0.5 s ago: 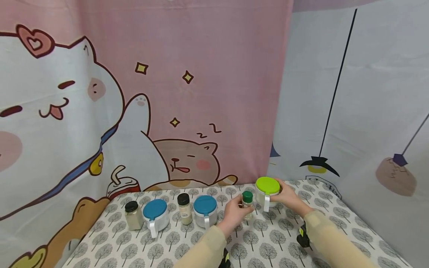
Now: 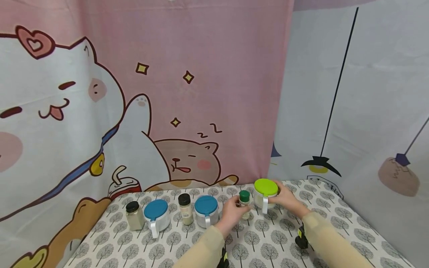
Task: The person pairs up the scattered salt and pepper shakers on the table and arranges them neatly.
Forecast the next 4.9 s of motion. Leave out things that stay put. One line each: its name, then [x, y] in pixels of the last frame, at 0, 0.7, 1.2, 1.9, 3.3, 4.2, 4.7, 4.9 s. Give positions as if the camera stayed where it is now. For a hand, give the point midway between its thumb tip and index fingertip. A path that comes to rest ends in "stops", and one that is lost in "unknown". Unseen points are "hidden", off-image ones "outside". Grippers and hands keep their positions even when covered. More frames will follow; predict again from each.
small shaker with dark green cap: [245, 203] [239, 202] [236, 205] stops
seasoning jar with lime green lid: [265, 194] [263, 195] [260, 196] [259, 199] [257, 205] stops
left hand: [254, 204] [249, 204] [245, 205] stops
right hand: [272, 190] [270, 190] [267, 191] [264, 194] [262, 201] stops

